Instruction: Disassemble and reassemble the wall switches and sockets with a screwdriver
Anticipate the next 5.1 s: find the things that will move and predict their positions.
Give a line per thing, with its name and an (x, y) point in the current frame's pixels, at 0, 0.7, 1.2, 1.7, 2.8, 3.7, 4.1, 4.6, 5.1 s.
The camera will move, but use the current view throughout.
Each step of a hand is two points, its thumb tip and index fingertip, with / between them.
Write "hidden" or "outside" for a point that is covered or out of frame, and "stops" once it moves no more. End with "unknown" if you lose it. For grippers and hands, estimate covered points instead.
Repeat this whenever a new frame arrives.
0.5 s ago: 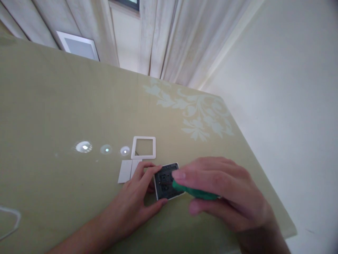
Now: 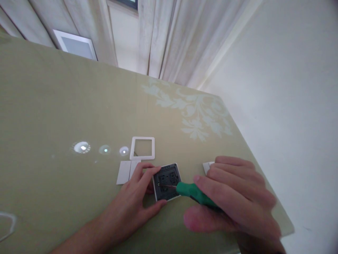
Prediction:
green and black screwdriver: (193, 192) (193, 190) (192, 192) (232, 171) (190, 166) (186, 168) (185, 166) (187, 169) (188, 170)
black switch module in white box: (167, 183) (167, 183) (167, 184) (169, 188) (158, 174) (157, 180) stops
left hand: (162, 199)/(163, 172) (161, 199)/(163, 172) (159, 201)/(163, 171) (155, 205)/(166, 175) (148, 188)/(144, 153) (147, 198)/(142, 156) (147, 200)/(141, 157) (148, 197)/(144, 157) (148, 197)/(144, 157)
right hand: (182, 222)/(193, 186) (184, 205)/(184, 182) (174, 209)/(191, 191) (254, 147)/(240, 140) (172, 192)/(163, 146) (169, 199)/(161, 150) (171, 200)/(161, 152) (171, 194)/(161, 153) (170, 194)/(162, 154)

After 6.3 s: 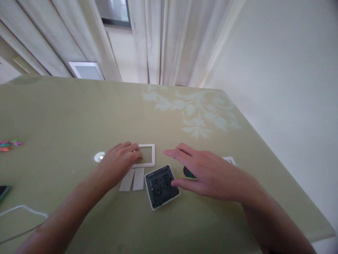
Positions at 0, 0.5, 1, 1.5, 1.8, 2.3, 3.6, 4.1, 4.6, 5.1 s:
green and black screwdriver: (189, 172) (216, 161) (210, 163) (207, 163) (231, 165) (186, 172) (191, 189) (176, 179) (191, 174) (188, 174)
black switch module in white box: (162, 187) (167, 189) (168, 190) (170, 189) (166, 188) (165, 190) stops
small metal screw: hidden hidden hidden hidden (172, 181) (175, 173) hidden hidden hidden hidden
left hand: (134, 155)/(140, 161) (166, 173)/(172, 180) (167, 179)/(173, 184) (170, 181)/(176, 183) (164, 197)/(171, 173) (165, 199)/(171, 178) (168, 200)/(173, 179) stops
right hand: (172, 183)/(164, 157) (188, 167)/(183, 142) (185, 171)/(180, 147) (183, 170)/(178, 148) (260, 142)/(261, 177) (192, 152)/(203, 176) (160, 201)/(160, 182) (187, 187)/(163, 165) (178, 182)/(179, 160) (187, 187)/(176, 153)

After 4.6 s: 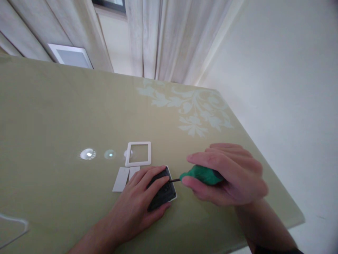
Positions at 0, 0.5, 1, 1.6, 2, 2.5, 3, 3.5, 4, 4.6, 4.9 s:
green and black screwdriver: (196, 175) (195, 176) (196, 180) (193, 180) (195, 177) (195, 174) (192, 170) (192, 182) (190, 180) (203, 172) (193, 183)
right hand: (184, 184)/(184, 160) (195, 190)/(181, 153) (196, 189)/(174, 163) (184, 191)/(181, 167) (192, 196)/(182, 159) (207, 189)/(176, 158) (201, 192)/(173, 181) (206, 199)/(182, 190) (211, 199)/(180, 191) (210, 191)/(184, 185) (184, 203)/(187, 176)

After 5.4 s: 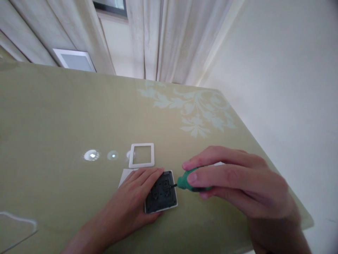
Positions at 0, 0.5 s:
green and black screwdriver: (188, 182) (205, 190)
right hand: (202, 191)/(188, 181) (191, 220)/(213, 185)

